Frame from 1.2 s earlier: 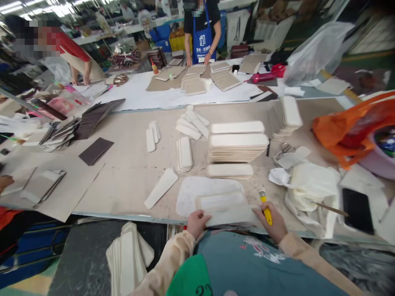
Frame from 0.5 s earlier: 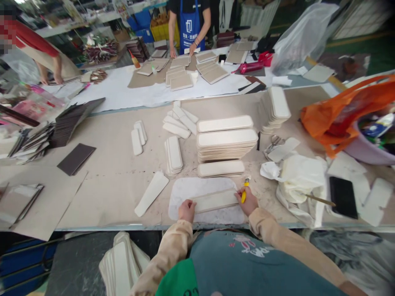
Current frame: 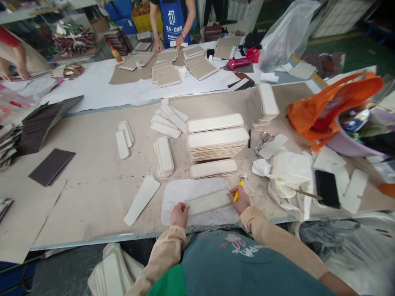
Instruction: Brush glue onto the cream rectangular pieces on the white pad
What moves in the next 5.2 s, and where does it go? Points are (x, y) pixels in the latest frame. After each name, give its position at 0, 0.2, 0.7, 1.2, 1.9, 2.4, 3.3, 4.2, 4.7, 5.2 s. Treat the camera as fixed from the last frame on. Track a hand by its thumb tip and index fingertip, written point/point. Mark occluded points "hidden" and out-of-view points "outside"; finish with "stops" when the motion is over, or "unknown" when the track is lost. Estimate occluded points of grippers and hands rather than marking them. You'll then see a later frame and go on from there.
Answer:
yellow-handled glue brush: (238, 190) (239, 190) (239, 189) (243, 197) (217, 206) (238, 197) (262, 201) (273, 193) (257, 174) (247, 162)
thin cream strip: (208, 202) (209, 202) (209, 201) (208, 201) (204, 203) (208, 202) (218, 209) (224, 200) (216, 170) (215, 166)
beige rounded rectangular panel: (209, 205) (209, 205) (209, 205) (209, 205) (209, 205) (208, 204) (218, 211) (223, 202) (215, 171) (214, 167)
left hand: (187, 207)/(186, 209) (187, 207)/(186, 208) (187, 206)/(186, 203) (183, 207)/(180, 204) (187, 210)/(184, 204) (187, 209)/(184, 202) (187, 214)/(188, 210) (194, 200)/(195, 198) (196, 172)/(193, 177) (194, 170)/(191, 172)
right hand: (228, 193)/(234, 192) (229, 194)/(235, 191) (229, 194)/(235, 192) (234, 201)/(238, 202) (217, 216)/(216, 213) (233, 201)/(234, 200) (249, 204)/(258, 200) (261, 193)/(269, 192) unknown

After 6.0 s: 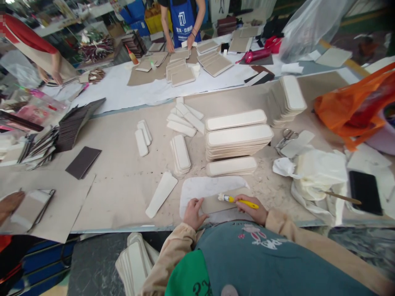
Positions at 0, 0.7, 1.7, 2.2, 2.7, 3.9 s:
yellow-handled glue brush: (239, 201) (221, 205) (225, 211) (241, 208) (220, 209) (228, 212)
right hand: (237, 203)/(235, 203) (220, 206)/(218, 207) (225, 212)/(223, 212) (236, 208)/(234, 209) (217, 210)/(215, 211) (228, 216)/(226, 213)

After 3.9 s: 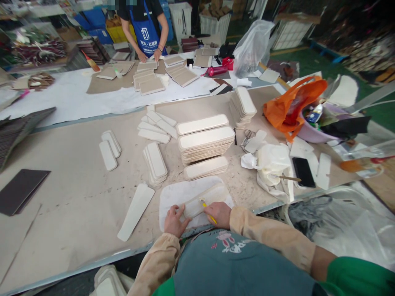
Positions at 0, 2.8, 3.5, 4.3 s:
yellow-handled glue brush: (208, 212) (241, 202) (246, 191) (250, 193)
thin cream strip: (137, 212) (136, 207) (200, 213) (221, 208)
thin cream strip: hidden (134, 211) (208, 216) (225, 214)
left hand: (188, 219)/(184, 206) (137, 223)/(131, 218) (193, 214)/(193, 217) (212, 234)/(213, 232)
right hand: (209, 216)/(207, 214) (239, 207)/(237, 202) (240, 193)/(243, 192) (242, 197)/(248, 194)

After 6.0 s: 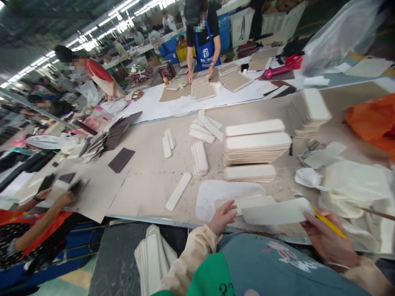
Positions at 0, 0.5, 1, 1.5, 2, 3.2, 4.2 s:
yellow-handled glue brush: (326, 221) (294, 213) (298, 209) (282, 200) (284, 199) (283, 198) (279, 194)
thin cream strip: (276, 213) (258, 215) (248, 204) (245, 204) (245, 202) stops
thin cream strip: (256, 203) (248, 213) (190, 192) (192, 196) stops
left hand: (236, 212)/(235, 204) (235, 226)/(234, 218) (185, 201)/(180, 200) (227, 213)/(217, 202) (223, 206)/(218, 200) (222, 208)/(218, 204) (222, 210)/(218, 206)
right hand: (309, 217)/(319, 215) (282, 213)/(290, 210) (283, 208)/(294, 208) (272, 203)/(277, 201) (272, 201)/(280, 200) (270, 199)/(278, 199) (267, 200)/(271, 199)

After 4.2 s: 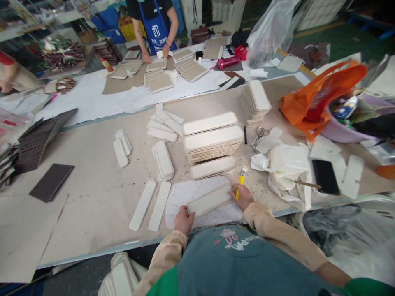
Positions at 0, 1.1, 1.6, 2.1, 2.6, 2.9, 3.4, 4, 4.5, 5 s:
yellow-handled glue brush: (240, 184) (240, 185) (240, 184) (240, 183) (240, 184) (239, 184) (239, 185) (243, 188) (275, 176) (305, 173)
beige rounded rectangular panel: (210, 201) (210, 201) (210, 201) (210, 201) (210, 201) (210, 201) (210, 201) (213, 201) (220, 199) (231, 204)
thin cream strip: (210, 200) (209, 201) (209, 201) (210, 200) (210, 200) (210, 200) (210, 201) (213, 198) (223, 197) (237, 207)
left hand: (192, 213)/(188, 209) (191, 211)/(187, 211) (191, 212)/(188, 211) (191, 212)/(188, 211) (191, 212)/(189, 212) (191, 211)/(189, 213) (191, 212)/(188, 215) (191, 211)/(188, 214) (195, 213)/(193, 210) (206, 225)/(206, 212)
right hand: (231, 192)/(234, 190) (230, 193)/(234, 192) (231, 192)/(234, 191) (231, 190)/(234, 191) (231, 190)/(234, 191) (231, 190)/(234, 191) (231, 192)/(234, 192) (234, 194)/(238, 195) (257, 179)/(268, 177) (284, 179)/(294, 174)

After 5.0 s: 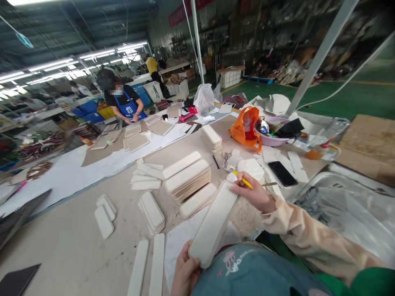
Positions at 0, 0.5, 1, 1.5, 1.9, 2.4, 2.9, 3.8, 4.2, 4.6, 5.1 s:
yellow-handled glue brush: (243, 179) (242, 171) (241, 173) (247, 173) (250, 176) (250, 179) (253, 178) (251, 181) (251, 182) (248, 178) (245, 178)
beige rounded rectangular panel: (214, 224) (218, 214) (219, 214) (221, 217) (224, 220) (229, 220) (226, 221) (229, 217) (228, 216) (226, 217) (223, 217)
thin cream strip: (214, 223) (217, 214) (218, 215) (221, 217) (225, 221) (229, 222) (227, 221) (229, 218) (228, 217) (226, 217) (224, 217)
left hand: (199, 255)/(198, 243) (203, 240)/(211, 233) (206, 242)/(211, 232) (213, 248)/(211, 234) (215, 250)/(212, 241) (217, 252)/(213, 241) (214, 243)/(211, 234) (206, 240)/(204, 243) (204, 237)/(203, 243) (208, 236)/(214, 231) (214, 240)/(214, 235)
right hand: (233, 188)/(240, 182) (232, 182)/(239, 175) (233, 182)/(239, 175) (235, 186)/(243, 177) (237, 187)/(246, 179) (240, 189)/(248, 182) (242, 187)/(249, 182) (241, 189)/(247, 182) (241, 190)/(247, 183) (238, 187)/(244, 181) (236, 186)/(242, 181)

